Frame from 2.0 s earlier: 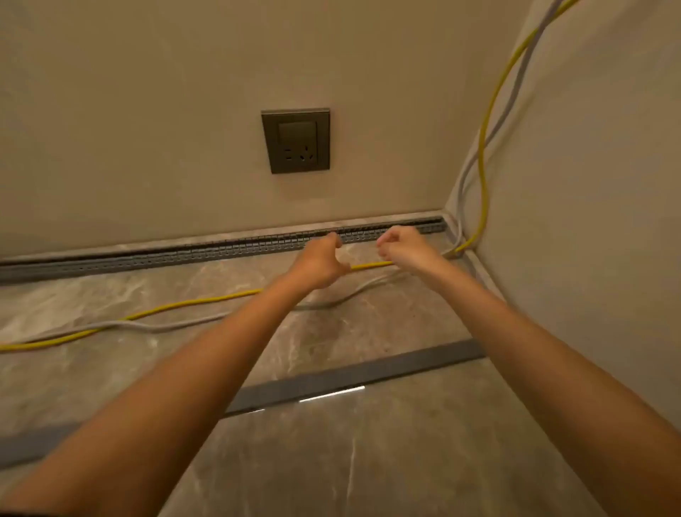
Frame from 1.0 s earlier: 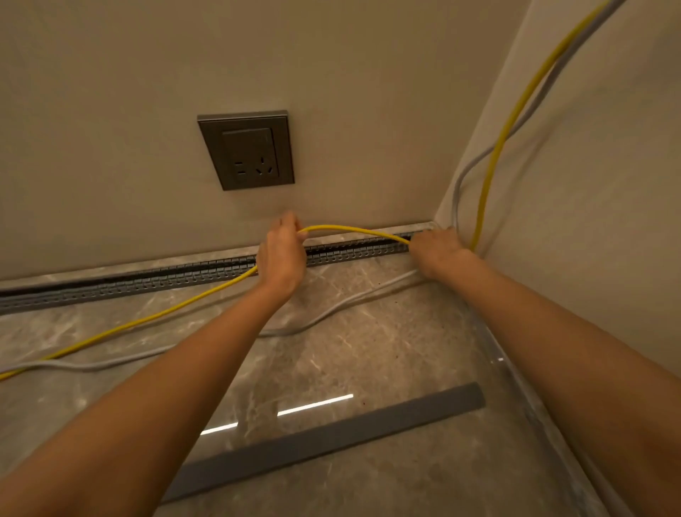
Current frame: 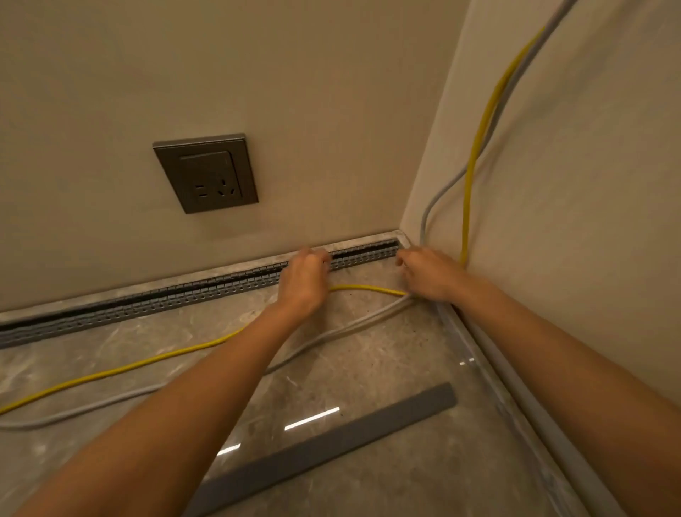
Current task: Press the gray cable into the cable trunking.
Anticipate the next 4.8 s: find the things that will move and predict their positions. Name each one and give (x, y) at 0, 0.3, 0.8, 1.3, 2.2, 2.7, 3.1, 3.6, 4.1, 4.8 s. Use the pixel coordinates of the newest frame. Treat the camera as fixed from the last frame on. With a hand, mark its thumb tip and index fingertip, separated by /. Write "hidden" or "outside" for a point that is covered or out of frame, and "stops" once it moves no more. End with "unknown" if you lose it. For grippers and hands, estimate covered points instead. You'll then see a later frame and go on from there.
gray cable: (330, 335) (388, 299) (352, 249) (357, 267) (366, 271) (294, 292) (273, 293) (338, 270) (280, 282) (194, 301)
yellow cable: (356, 287) (229, 339) stops
gray slotted cable trunking: (191, 293) (191, 293) (191, 293) (200, 311) (209, 308) (211, 308) (199, 305) (178, 308) (46, 338) (46, 338)
left hand: (327, 263)/(329, 263) (364, 303)/(359, 298) (322, 245)/(322, 249) (324, 270)/(324, 269) (329, 277)/(335, 265) (349, 282)/(358, 261) (328, 273)/(332, 253) (309, 287)/(320, 271) (250, 296)/(259, 275) (243, 340)/(252, 316)
right hand: (405, 268)/(400, 265) (420, 291)/(410, 290) (386, 249)/(382, 239) (388, 265)/(387, 263) (411, 281)/(403, 244) (412, 284)/(401, 246) (396, 280)/(385, 249) (368, 281)/(350, 246) (312, 287)/(294, 265) (302, 292)/(298, 260)

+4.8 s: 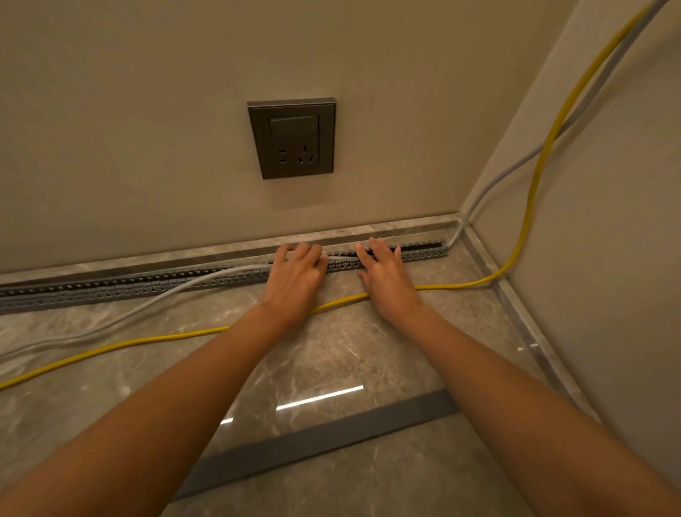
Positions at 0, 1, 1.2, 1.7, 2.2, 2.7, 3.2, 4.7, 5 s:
gray cable: (255, 268) (230, 270) (225, 271) (204, 275) (118, 283) (113, 283) (118, 282) outside (8, 299)
left hand: (302, 309)/(312, 287) (199, 273)/(200, 268) (193, 272)/(201, 267) (153, 287)/(175, 266) (75, 287)/(77, 285) (88, 288)/(79, 286) (72, 285)/(87, 286) outside outside
right hand: (362, 267)/(358, 236) (272, 288)/(254, 256) (260, 290)/(244, 263) (235, 276)/(240, 270) (157, 292)/(157, 267) (144, 300)/(154, 275) (144, 299)/(156, 277) (40, 316)/(60, 282) (44, 316)/(57, 279)

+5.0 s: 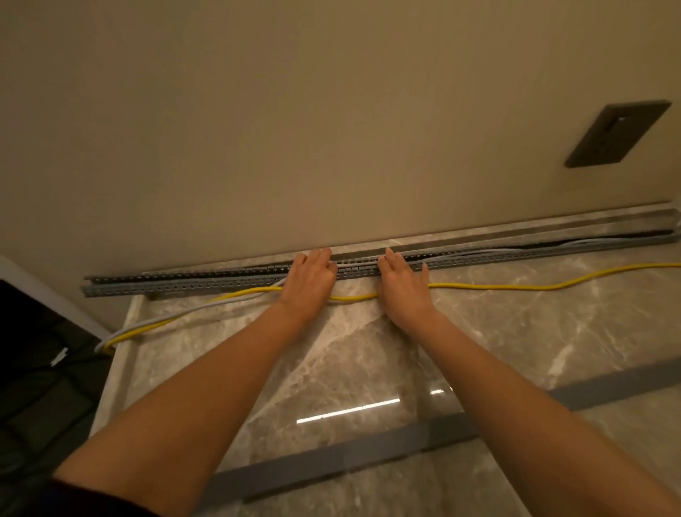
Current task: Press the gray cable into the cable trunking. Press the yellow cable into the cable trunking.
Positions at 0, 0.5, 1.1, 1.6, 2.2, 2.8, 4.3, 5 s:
gray cable: (360, 264) (324, 262) (390, 256) (394, 253) (367, 259) (365, 258) (344, 253) (354, 258)
yellow cable: (356, 298) (356, 298) (252, 294) (232, 286) (162, 307) (168, 289) (219, 334) (219, 334)
left hand: (328, 266)/(327, 258) (282, 279)/(279, 260) (210, 308)/(203, 312) (164, 297)/(167, 299) (123, 327)/(126, 320) (135, 319)/(131, 295) (99, 288)/(107, 271) (127, 276)/(127, 289)
right hand: (387, 278)/(382, 251) (339, 281)/(339, 248) (267, 292)/(260, 289) (262, 287)/(262, 286) (155, 296)/(178, 310) (160, 291)/(170, 287) (184, 275)/(178, 253) (210, 285)/(214, 273)

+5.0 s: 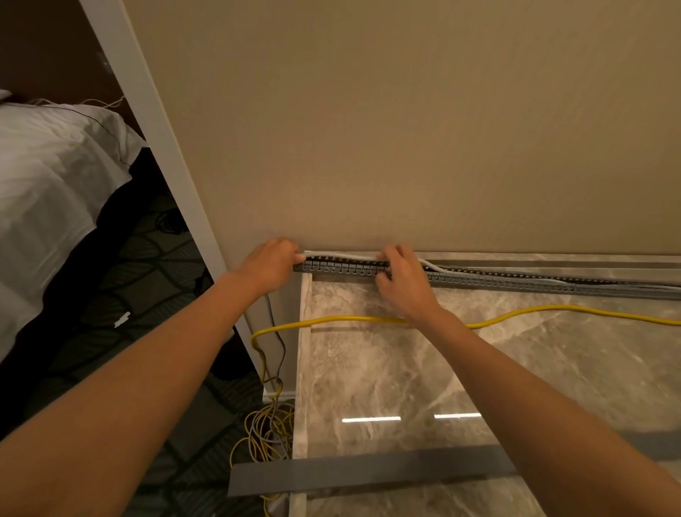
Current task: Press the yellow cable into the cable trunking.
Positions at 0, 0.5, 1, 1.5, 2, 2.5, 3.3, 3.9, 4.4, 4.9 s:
gray cable: (436, 268) (354, 266) (404, 268) (520, 281) stops
yellow cable: (372, 320) (372, 320) (372, 320) (516, 317) (475, 255) (414, 252) (396, 259) (406, 270) (454, 275) (507, 292)
left hand: (300, 252)/(291, 264) (313, 250)/(313, 250) (381, 270)/(374, 270) (513, 317)/(501, 310) (462, 254)/(444, 261) (402, 254)/(397, 256) (323, 258)/(334, 243) (356, 268)/(358, 263) (419, 273)/(424, 263) (490, 275)/(489, 265)
right hand: (381, 272)/(379, 262) (388, 281)/(384, 257) (440, 297)/(425, 266) (546, 328)/(530, 309) (518, 259)/(513, 263) (436, 252)/(426, 249) (448, 260)/(444, 261) (444, 273)/(439, 261) (495, 299)/(473, 260) (535, 292)/(524, 275)

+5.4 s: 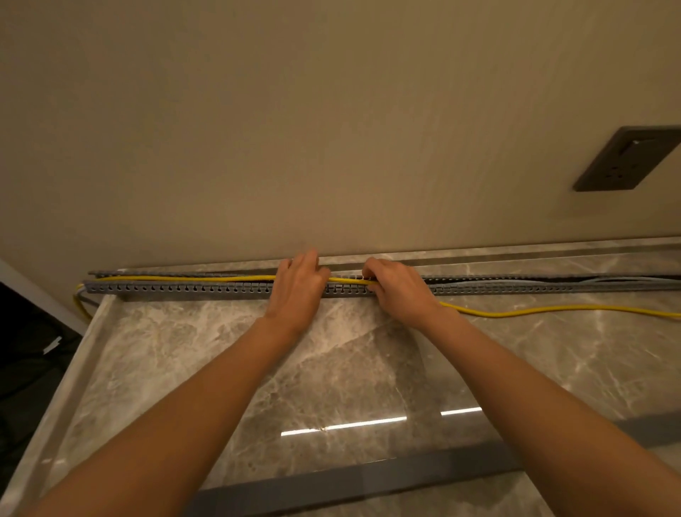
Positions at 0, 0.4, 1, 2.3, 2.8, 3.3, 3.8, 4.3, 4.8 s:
yellow cable: (351, 281) (349, 283) (420, 288) (475, 284) (550, 284) (566, 282) (601, 280) (595, 282) (632, 282)
left hand: (302, 310)/(310, 297) (320, 280)/(318, 276) (382, 277)/(385, 272) (446, 281)/(450, 268) (556, 276)/(547, 269) (586, 266)/(575, 264) (602, 274)/(601, 262) (597, 270)/(588, 263) (639, 277)/(633, 263)
right hand: (372, 282)/(366, 272) (381, 276)/(370, 276) (467, 299)/(454, 276) (529, 308)/(510, 279) (613, 317)/(586, 300) (612, 279)/(597, 275) (653, 275)/(646, 277) (656, 273)/(638, 272) outside/(653, 263)

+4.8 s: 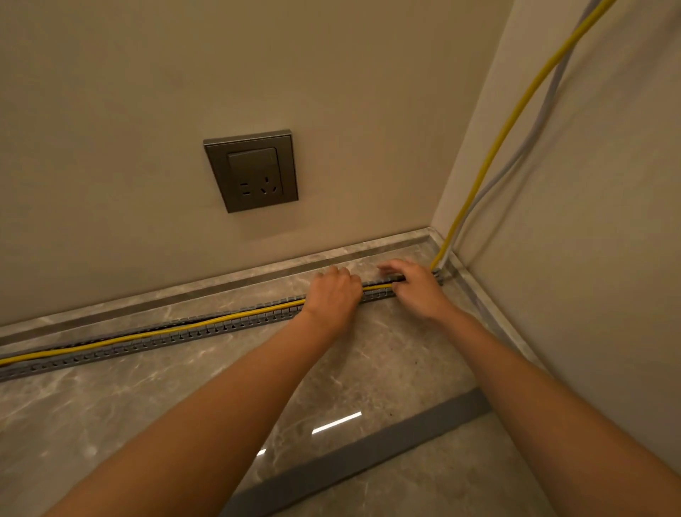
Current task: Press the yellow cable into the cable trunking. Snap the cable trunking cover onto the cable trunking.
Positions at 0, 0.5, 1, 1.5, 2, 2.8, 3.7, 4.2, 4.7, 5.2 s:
yellow cable: (372, 287) (379, 284) (381, 285) (285, 303) (276, 303) stops
gray slotted cable trunking: (208, 327) (208, 327) (208, 327) (208, 327) (208, 327) (208, 327) (208, 327) (208, 327) (238, 314) (244, 316)
flat gray trunking cover strip: (346, 459) (346, 459) (346, 459) (346, 459) outside (194, 397) (219, 335) (234, 324) (239, 328) (241, 333)
left hand: (341, 289)/(347, 272) (345, 283)/(347, 275) (355, 293)/(351, 279) (359, 291)/(357, 276) (408, 447)/(380, 400) (375, 334)/(372, 320) (371, 293)/(373, 277) (377, 284)/(373, 274) (383, 289)/(379, 271) (391, 296)/(388, 275)
right hand: (400, 286)/(378, 265) (422, 265)/(412, 257) (423, 277)/(413, 269) (443, 279)/(429, 258) (436, 428)/(429, 394) (422, 332)/(412, 315) (405, 291)/(399, 283) (424, 280)/(421, 271) (428, 286)/(428, 282) (427, 292)/(427, 284)

